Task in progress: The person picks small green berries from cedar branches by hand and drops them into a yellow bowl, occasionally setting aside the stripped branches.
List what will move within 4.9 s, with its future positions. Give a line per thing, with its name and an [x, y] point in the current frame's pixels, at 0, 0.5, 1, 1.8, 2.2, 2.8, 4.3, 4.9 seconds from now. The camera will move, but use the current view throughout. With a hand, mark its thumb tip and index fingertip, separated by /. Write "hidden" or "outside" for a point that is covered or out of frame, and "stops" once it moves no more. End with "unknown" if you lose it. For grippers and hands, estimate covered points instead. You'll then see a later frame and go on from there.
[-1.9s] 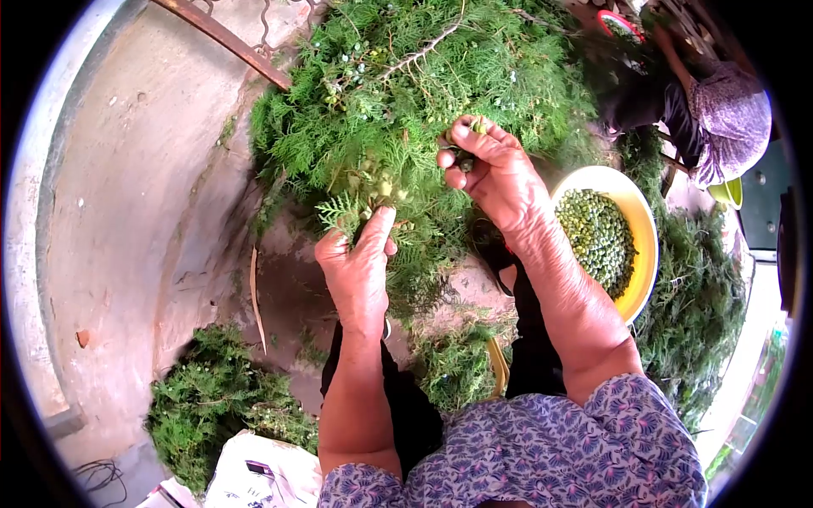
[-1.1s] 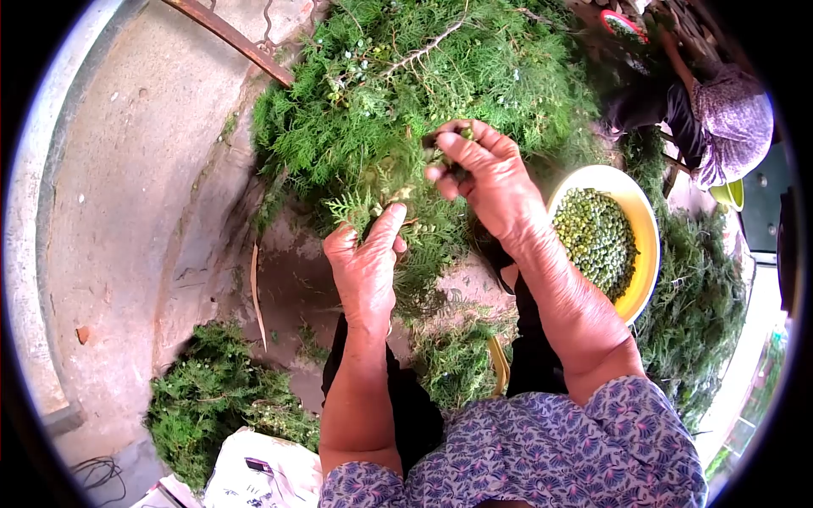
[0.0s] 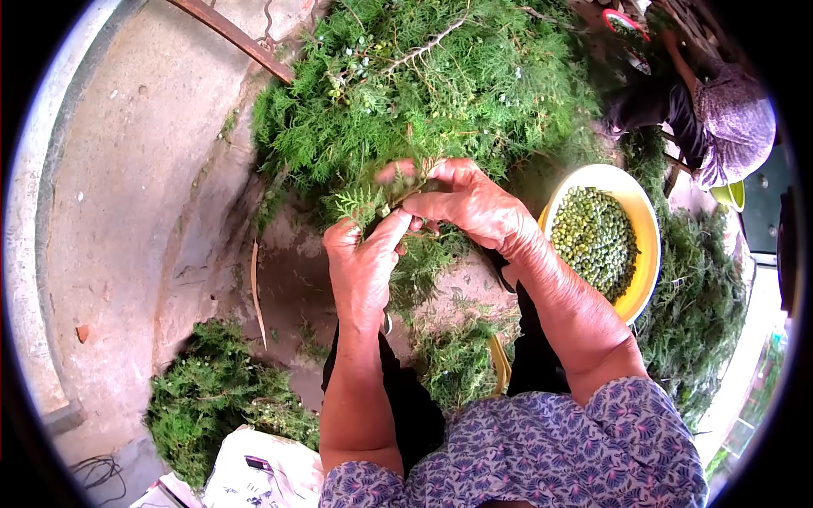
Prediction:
green cedar branch: [391, 210] [391, 210] [409, 211] [512, 404] [523, 459] [515, 398] [530, 404] [530, 419]
handful of green berries: hidden [432, 224] [461, 196] [634, 272] hidden hidden hidden hidden
left hand: [405, 208]/[406, 203] [395, 208]/[398, 205] [400, 203]/[394, 207] [502, 409]/[512, 376] [503, 479]/[512, 465] [525, 398]/[527, 392] [535, 413]/[535, 408] [530, 417]/[530, 415]
right hand: [404, 208]/[385, 179] [405, 194]/[401, 180] [453, 167]/[449, 157] [671, 261]/[637, 245] [679, 291]/[652, 268] [606, 374]/[607, 357] [538, 409]/[537, 390] [583, 367]/[570, 364]

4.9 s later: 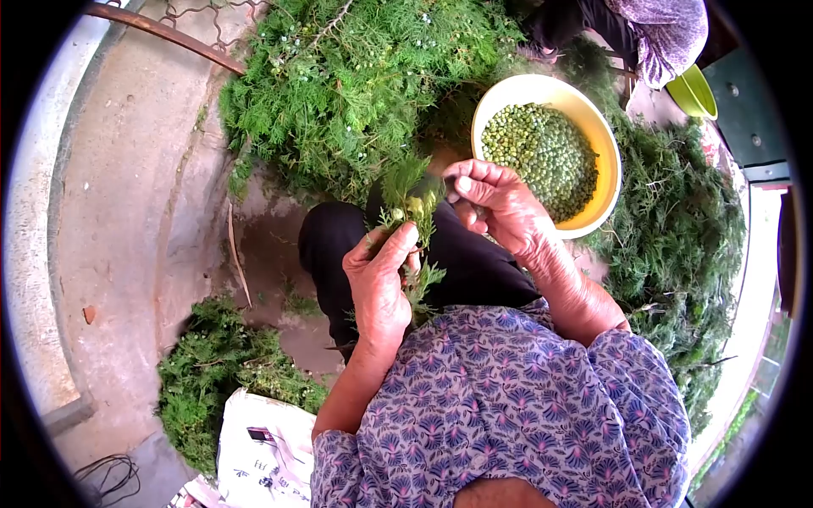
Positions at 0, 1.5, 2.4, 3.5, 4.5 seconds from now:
green cedar branch: [409, 229] [405, 229] [416, 229] [370, 240] [373, 258]
handful of green berries: hidden [463, 183] [485, 192] hidden hidden
left hand: [407, 224]/[409, 226] [405, 245]/[401, 235] [420, 244]/[410, 226] [352, 221]/[368, 213] [369, 297]/[368, 284]
right hand: [463, 175]/[450, 177] [474, 176]/[462, 172] [498, 165]/[482, 166] [548, 133]/[538, 130] [493, 162]/[485, 154]

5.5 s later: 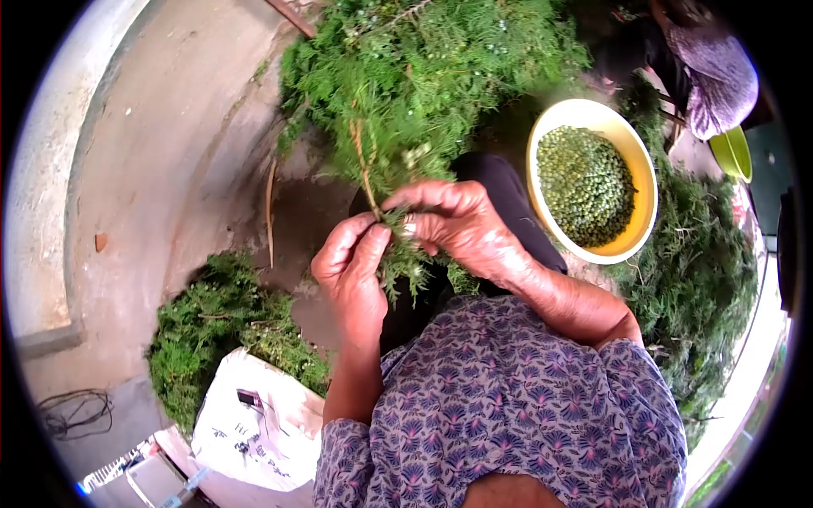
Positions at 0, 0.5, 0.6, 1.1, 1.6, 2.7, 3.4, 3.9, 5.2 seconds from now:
green cedar branch: [391, 203] [397, 219] [400, 218] [392, 211] [389, 213] [393, 207] [398, 208] [409, 211] [416, 191]
left hand: [379, 230]/[376, 214] [369, 220]/[369, 214] [369, 219]/[369, 211] [389, 220]/[380, 209] [374, 222]/[371, 216] [398, 227]/[388, 218] [398, 226]/[390, 219] [400, 225]/[391, 217] [413, 200]/[410, 191]
right hand: [402, 229]/[389, 211] [461, 177]/[457, 168] [445, 215]/[444, 211] [409, 253]/[404, 223] [416, 242]/[419, 222] [412, 214]/[410, 198] [416, 220]/[413, 201] [455, 204]/[454, 194] [428, 155]/[419, 157]

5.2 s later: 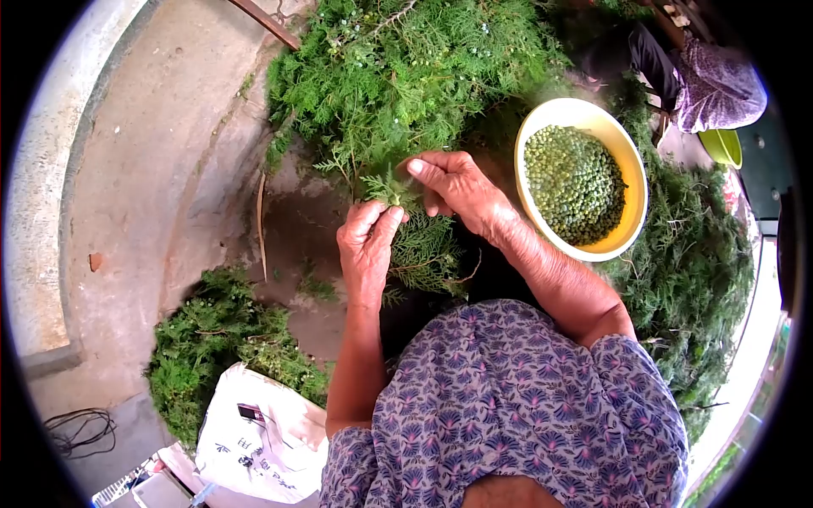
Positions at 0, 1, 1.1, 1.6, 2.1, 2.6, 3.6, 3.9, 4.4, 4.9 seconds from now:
green cedar branch: [401, 203] [404, 209] [403, 210] [403, 208] [398, 200] [412, 206] [424, 214] [430, 218] [432, 219] [396, 226]
left hand: [399, 213]/[396, 204] [390, 208]/[390, 208] [388, 208]/[384, 209] [375, 198]/[358, 185] [412, 209]/[404, 205] [413, 218]/[409, 202] [422, 233]/[416, 228] [429, 239]/[429, 234] [427, 234]/[421, 229] [379, 218]/[379, 212]
right hand: [412, 167]/[403, 169] [445, 164]/[442, 167] [496, 155]/[490, 146] [473, 171]/[465, 152] [430, 186]/[429, 176] [491, 208]/[484, 196] [480, 171]/[479, 165] [453, 208]/[444, 185] [488, 161]/[484, 156] [439, 187]/[432, 188]

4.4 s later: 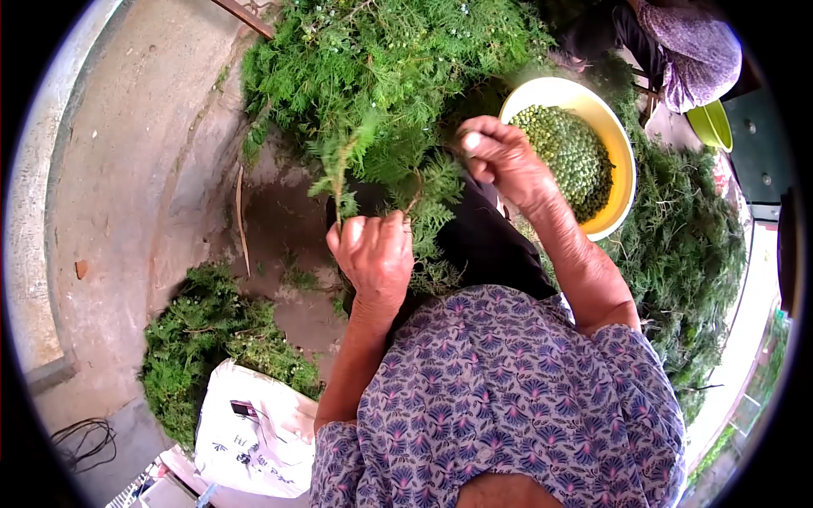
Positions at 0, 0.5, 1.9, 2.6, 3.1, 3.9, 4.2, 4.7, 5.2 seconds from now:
green cedar branch: [409, 203] [371, 212] [364, 192] [343, 192] [343, 205] [345, 221] [367, 210] [377, 203] [373, 209]
left hand: [404, 219]/[397, 215] [352, 204]/[352, 199] [352, 180]/[348, 177] [350, 197]/[350, 191] [294, 198]/[304, 201] [288, 190]/[278, 180] [335, 188]/[319, 170] [376, 201]/[361, 198] [356, 207]/[355, 199]
right hand: [466, 140]/[462, 136] [413, 169]/[406, 171] [416, 179]/[409, 150] [358, 194]/[356, 177] [511, 124]/[499, 113] [424, 197]/[415, 184] [429, 202]/[417, 192] [405, 275]/[398, 264] [403, 190]/[394, 178]

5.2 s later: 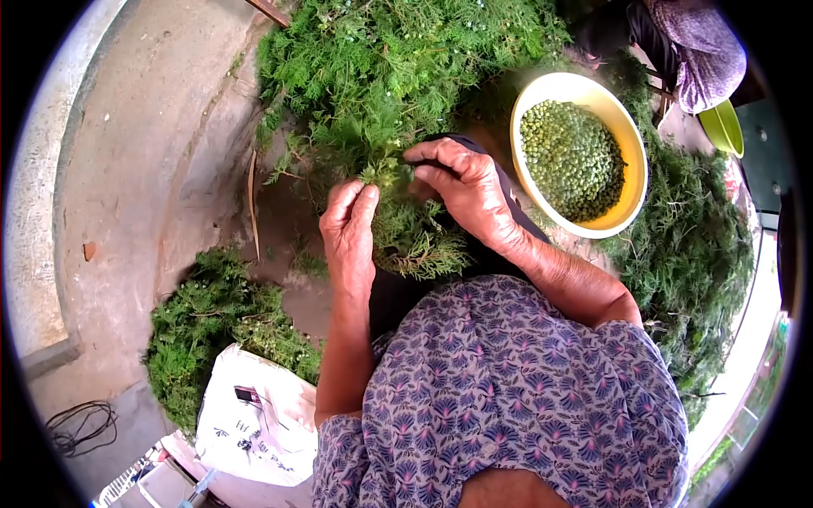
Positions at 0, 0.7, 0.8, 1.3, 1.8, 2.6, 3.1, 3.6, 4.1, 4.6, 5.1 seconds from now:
left hand: [370, 191]/[369, 183] [378, 189]/[381, 181] [375, 189]/[377, 180] [385, 193]/[385, 186] [390, 193]/[387, 186] [374, 184]/[379, 183] [355, 185]/[360, 180] [377, 184]/[376, 181] [343, 177]/[336, 170] [394, 192]/[372, 173] [387, 186]/[377, 180]
right hand: [418, 174]/[410, 163] [429, 167]/[426, 154] [416, 194]/[413, 169] [440, 154]/[430, 139] [413, 165]/[409, 154] [418, 180]/[411, 178] [610, 136]/[619, 119] [389, 164]/[382, 146] [558, 104]/[568, 86] [457, 158]/[451, 141] [390, 182]/[388, 161]

